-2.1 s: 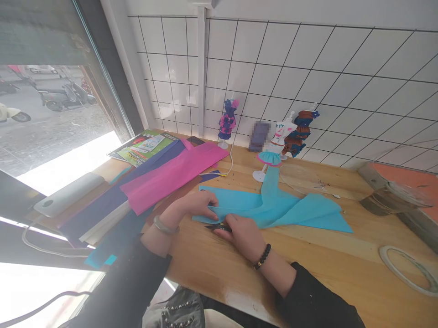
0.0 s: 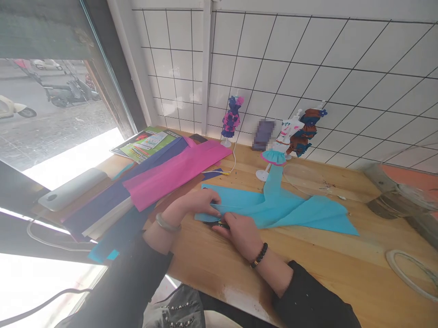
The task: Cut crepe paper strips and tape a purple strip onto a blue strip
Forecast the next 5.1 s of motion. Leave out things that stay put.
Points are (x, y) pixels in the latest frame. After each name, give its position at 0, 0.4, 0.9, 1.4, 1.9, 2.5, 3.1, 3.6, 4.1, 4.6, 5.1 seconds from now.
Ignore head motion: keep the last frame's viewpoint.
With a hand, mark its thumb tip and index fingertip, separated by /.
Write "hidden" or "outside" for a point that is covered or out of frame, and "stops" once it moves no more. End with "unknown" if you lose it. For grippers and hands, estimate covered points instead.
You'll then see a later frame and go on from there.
black and yellow scissors: (217, 224) (216, 223) (215, 224) (215, 223) (212, 224) (213, 223) (210, 223) (210, 222) (210, 222) (209, 222) (207, 222)
right hand: (214, 227)/(224, 224) (212, 227)/(223, 223) (212, 227)/(223, 223) (213, 226)/(223, 225) (209, 227)/(220, 223) (210, 226)/(220, 223) (207, 225)/(218, 222) (207, 224)/(217, 222) (207, 225)/(217, 222) stops

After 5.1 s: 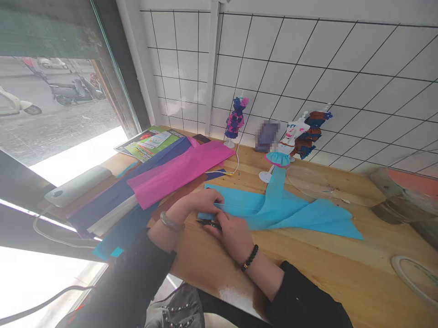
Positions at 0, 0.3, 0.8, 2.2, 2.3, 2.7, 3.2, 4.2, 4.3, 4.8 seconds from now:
black and yellow scissors: (210, 222) (210, 222) (204, 239) hidden hidden hidden hidden (384, 267) stops
large light blue crepe paper sheet: (281, 210) (281, 210) (279, 211) (265, 208) (264, 208) (264, 210) (272, 211) (270, 203) (267, 199) (271, 175)
long light blue crepe paper strip: hidden hidden hidden hidden hidden hidden (268, 230) (265, 235) (262, 231) (261, 211)
left hand: (221, 213)/(217, 210) (220, 214)/(218, 210) (224, 217)/(217, 209) (226, 212)/(218, 210) (226, 212)/(218, 210) (225, 212)/(219, 210) (227, 211)/(218, 208) (213, 214)/(212, 207) (214, 208)/(213, 202) (216, 185)/(226, 184)
right hand: (207, 226)/(218, 222) (207, 226)/(218, 222) (204, 247)/(215, 237) (287, 199)/(286, 203) (285, 199)/(279, 199) (295, 201)/(292, 207) (323, 221)/(317, 223) (300, 222)/(293, 222) (302, 219)/(296, 221) (312, 188)/(297, 181)

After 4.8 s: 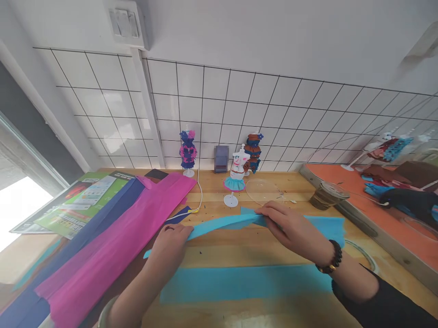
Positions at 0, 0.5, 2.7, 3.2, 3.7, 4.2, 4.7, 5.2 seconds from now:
large light blue crepe paper sheet: (233, 221) (186, 221) (95, 236) (78, 263) stops
pink crepe paper sheet: (122, 241) (122, 241) (122, 241) (148, 220) (147, 208) (223, 261) (242, 302) (252, 294)
left hand: (181, 240)/(193, 232) (122, 224)/(137, 218) (113, 242)/(114, 227) (149, 239)/(152, 223) (132, 223)/(135, 214) (151, 290)/(171, 262) outside/(226, 324) outside/(229, 323)
right hand: (269, 220)/(256, 215) (249, 233)/(249, 240) (293, 260)/(283, 254) (294, 271)/(284, 264) (282, 275)/(273, 269) (287, 274)/(248, 252) (325, 271)/(312, 256) (327, 266)/(321, 254)

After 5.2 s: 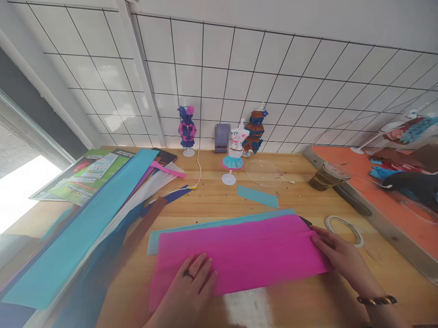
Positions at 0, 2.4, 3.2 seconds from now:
pink crepe paper sheet: (240, 255) (234, 238) (231, 244)
left hand: (208, 289)/(217, 274) (180, 261)/(190, 257) (186, 254)/(201, 241)
right hand: (312, 237)/(309, 228) (295, 237)/(297, 221) (263, 248)/(255, 235)

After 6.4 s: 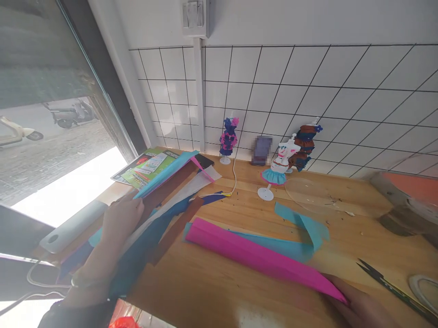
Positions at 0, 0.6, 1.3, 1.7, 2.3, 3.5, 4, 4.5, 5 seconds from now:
large light blue crepe paper sheet: (151, 189) (153, 192) (135, 205) (106, 231) (158, 173) (144, 198) stops
pink crepe paper sheet: (260, 257) (260, 257) (260, 256) hidden hidden (277, 267) stops
purple crepe paper sheet: hidden (176, 187) (184, 167) (189, 155) (158, 183) (178, 192) (161, 177) (222, 214) (259, 307)
white crepe paper strip: (168, 205) (168, 205) (175, 181) (164, 179) (187, 188) (193, 234) (194, 229) (194, 224) (194, 224)
left hand: (141, 203)/(141, 212) (155, 205)/(154, 209) (161, 199)/(161, 204) (147, 188)/(147, 190) (151, 189)/(152, 187) (169, 194)/(174, 190) (118, 198)/(111, 177) (175, 228)/(177, 217) (247, 313)/(261, 297)

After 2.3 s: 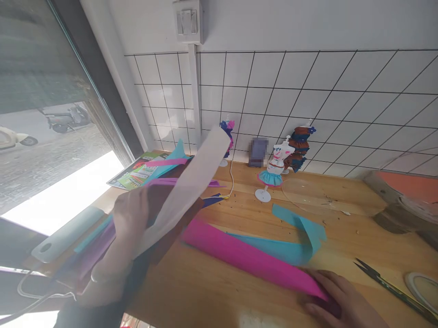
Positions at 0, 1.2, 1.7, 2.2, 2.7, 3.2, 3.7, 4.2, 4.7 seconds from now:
large light blue crepe paper sheet: (154, 177) (140, 203) stops
pink crepe paper sheet: hidden (275, 269) (275, 269) (275, 269) (275, 269) (275, 269) (275, 269) (252, 248) (263, 259)
purple crepe paper sheet: (154, 187) (175, 196) (157, 182) (219, 217) (258, 311) (266, 308) (266, 294) (260, 293) (259, 300)
white crepe paper strip: (183, 191) (192, 238) (191, 234) (190, 228) (190, 228) (190, 228) (157, 216) (166, 213) (166, 213)
left hand: (147, 193)/(148, 191) (166, 198)/(171, 194) (113, 204)/(106, 183) (171, 233)/(173, 221) (245, 318)/(260, 301) (223, 270)/(226, 242) (180, 220)/(182, 211) (200, 227)/(205, 218) (196, 230)/(201, 229)

